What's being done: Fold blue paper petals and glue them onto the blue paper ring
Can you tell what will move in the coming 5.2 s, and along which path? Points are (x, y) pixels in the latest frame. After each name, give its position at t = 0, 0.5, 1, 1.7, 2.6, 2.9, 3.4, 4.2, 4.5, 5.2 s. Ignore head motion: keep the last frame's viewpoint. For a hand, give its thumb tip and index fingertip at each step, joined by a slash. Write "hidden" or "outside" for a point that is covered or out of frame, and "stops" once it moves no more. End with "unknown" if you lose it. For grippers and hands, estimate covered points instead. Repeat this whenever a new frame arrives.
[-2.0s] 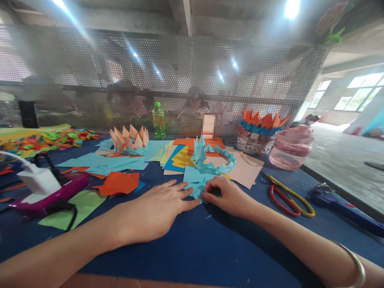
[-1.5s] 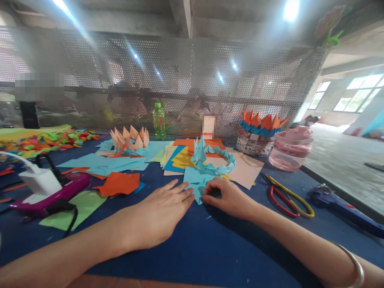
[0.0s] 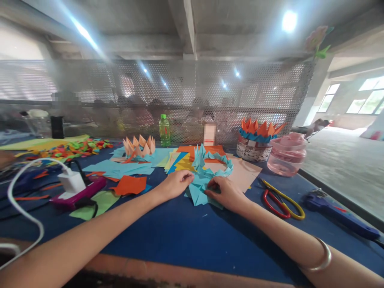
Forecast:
left hand: (196, 179)/(196, 180) (198, 183)/(199, 171) (202, 188)/(198, 180) (194, 207)/(199, 208) (191, 205)/(195, 209) (190, 202)/(194, 208) (191, 206)/(202, 204) (192, 205)/(200, 208) stops
right hand: (206, 191)/(209, 189) (203, 190)/(202, 179) (208, 186)/(205, 187) (207, 199)/(206, 202) (204, 194)/(208, 197) (204, 194)/(208, 197) (204, 194)/(208, 197) (204, 195)/(208, 197) (205, 195)/(209, 193) (207, 193)/(211, 189)

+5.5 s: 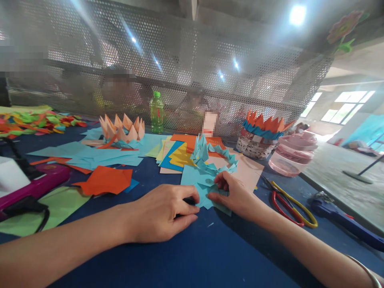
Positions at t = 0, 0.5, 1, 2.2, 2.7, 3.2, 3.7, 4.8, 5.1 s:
light blue folded paper petal: (205, 198) (205, 198) (202, 199) (200, 192) stops
left hand: (195, 217)/(202, 219) (194, 215)/(205, 213) (193, 190)/(202, 191) (196, 198)/(200, 195) (197, 201)/(200, 202) (197, 199)/(202, 198) (199, 192)/(196, 202) (190, 188)/(192, 192) (186, 188)/(196, 187)
right hand: (209, 195)/(215, 185) (210, 194)/(209, 183) (212, 196)/(207, 184) (209, 199)/(207, 200) (207, 197)/(205, 197) (206, 197)/(201, 199) (205, 193)/(206, 196) (206, 193)/(208, 191) (210, 193)/(204, 187)

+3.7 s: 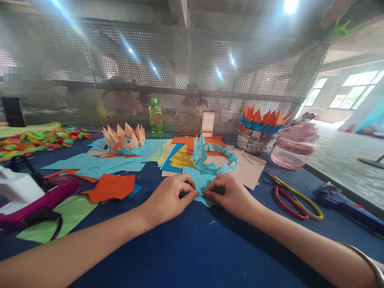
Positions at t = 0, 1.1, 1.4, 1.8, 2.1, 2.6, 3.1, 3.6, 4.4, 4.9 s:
light blue folded paper petal: (201, 194) (199, 192) (199, 192) (198, 192) (197, 194) (193, 192) (197, 193) (194, 193) (196, 189) (198, 189)
left hand: (198, 191)/(196, 202) (191, 188)/(193, 192) (187, 189)/(197, 187) (177, 196)/(200, 189) (182, 208)/(196, 199) (177, 198)/(186, 196) (203, 219)/(199, 196) (189, 186)/(186, 191) (193, 185)/(190, 186) (202, 191)/(200, 175)
right hand: (206, 193)/(207, 195) (207, 193)/(209, 190) (211, 192)/(205, 187) (220, 195)/(197, 196) (219, 197)/(197, 197) (218, 196)/(198, 197) (219, 197)/(197, 197) (219, 197)/(198, 198) (210, 187)/(204, 182) (202, 192)/(208, 200)

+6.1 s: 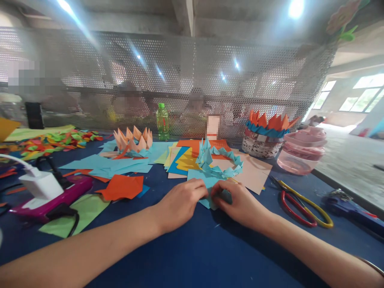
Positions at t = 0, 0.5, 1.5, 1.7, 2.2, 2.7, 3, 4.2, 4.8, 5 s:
left hand: (198, 194)/(206, 201) (211, 209)/(208, 205) (207, 200)/(205, 204) (207, 195)/(202, 203) (205, 196)/(201, 200) (201, 195)/(205, 193) (200, 198)/(215, 201) (192, 202)/(205, 208) (194, 206)/(207, 209) (196, 205)/(206, 209)
right hand: (218, 198)/(213, 197) (214, 207)/(214, 200) (216, 200)/(218, 202) (217, 197)/(220, 202) (218, 198)/(221, 203) (219, 199)/(221, 196) (219, 199)/(220, 196) (218, 198)/(220, 195) (216, 194)/(212, 188) (210, 190)/(212, 191)

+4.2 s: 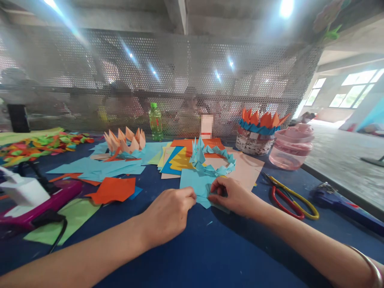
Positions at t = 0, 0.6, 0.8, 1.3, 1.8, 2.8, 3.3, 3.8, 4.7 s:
left hand: (184, 202)/(197, 207) (186, 206)/(199, 208) (188, 205)/(198, 208) (185, 207)/(201, 204) (190, 208)/(205, 207) (186, 213)/(201, 221) (186, 211)/(200, 220) (189, 210)/(208, 210) (186, 213)/(202, 217)
right hand: (210, 197)/(212, 194) (208, 193)/(204, 187) (202, 189)/(204, 190) (212, 197)/(201, 202) (210, 199)/(203, 203) (206, 199)/(212, 201) (206, 198)/(212, 201) (208, 198)/(212, 201) (208, 199)/(210, 195)

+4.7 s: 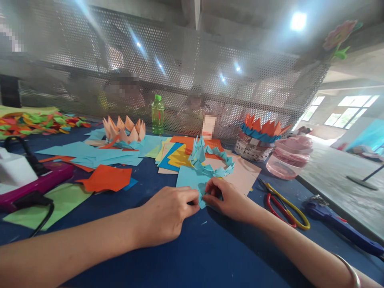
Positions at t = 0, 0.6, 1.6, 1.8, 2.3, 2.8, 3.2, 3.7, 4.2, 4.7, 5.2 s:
light blue folded paper petal: (202, 198) (203, 197) (200, 189) (198, 182) (196, 182) (194, 179) (193, 181) (193, 179) (194, 180) (196, 173) (200, 158)
left hand: (182, 211)/(197, 216) (181, 212)/(195, 219) (204, 198)/(195, 201) (201, 192)/(195, 194) (202, 195)/(199, 194) (201, 188)/(198, 192) (196, 191)/(204, 172) (199, 185)/(198, 186) (200, 180)/(191, 188) (205, 178)/(198, 185) (206, 162)/(201, 169)
right hand: (204, 198)/(207, 195) (206, 194)/(207, 185) (205, 186)/(205, 174) (199, 196)/(201, 198) (200, 194)/(202, 208) (195, 197)/(196, 209) (200, 199)/(202, 214) (192, 199)/(196, 209) (197, 201)/(198, 209) (313, 197)/(305, 199) (329, 217)/(324, 216)

